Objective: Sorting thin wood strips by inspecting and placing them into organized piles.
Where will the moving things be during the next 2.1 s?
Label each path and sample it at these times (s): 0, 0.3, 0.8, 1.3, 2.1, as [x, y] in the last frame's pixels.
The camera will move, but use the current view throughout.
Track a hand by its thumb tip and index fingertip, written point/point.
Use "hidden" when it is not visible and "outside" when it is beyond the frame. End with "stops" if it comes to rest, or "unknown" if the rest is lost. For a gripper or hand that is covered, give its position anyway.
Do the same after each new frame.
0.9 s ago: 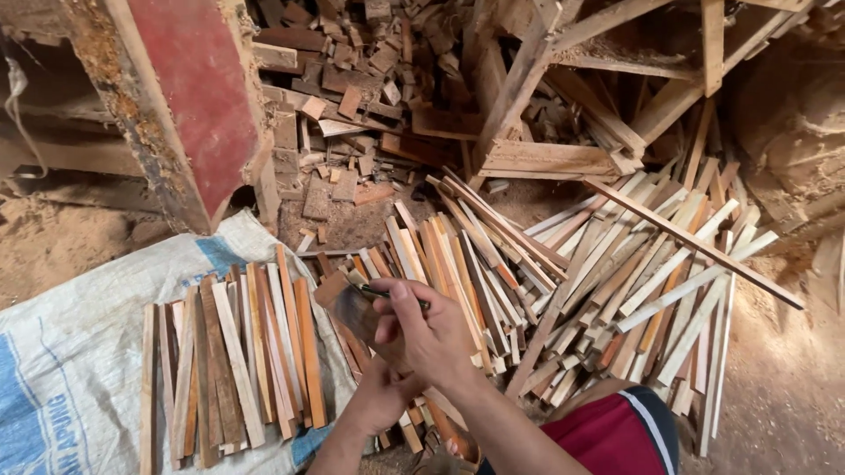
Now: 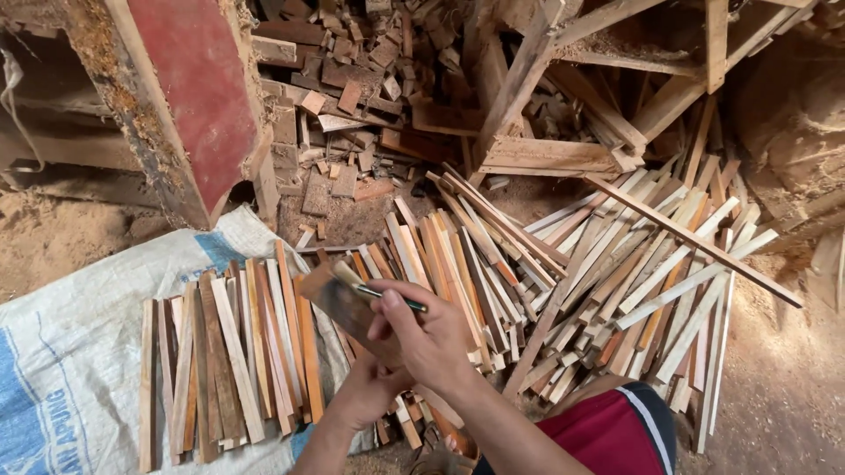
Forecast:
wide flat brown wood slat: [375, 335] [342, 325] [352, 331] [242, 349] [286, 314]
thin pale wood strip: [359, 285] [335, 292] [350, 295] [276, 313] [223, 342]
dark green pen: [392, 300] [417, 327] hidden hidden hidden
left hand: [419, 373]/[417, 360] [385, 347]/[383, 311] [370, 344]/[377, 310] [249, 341]/[246, 338] [290, 320]/[291, 305]
right hand: [386, 302]/[369, 286] [409, 327]/[396, 336] [407, 362]/[400, 355] [312, 361]/[314, 361] [298, 379]/[320, 346]

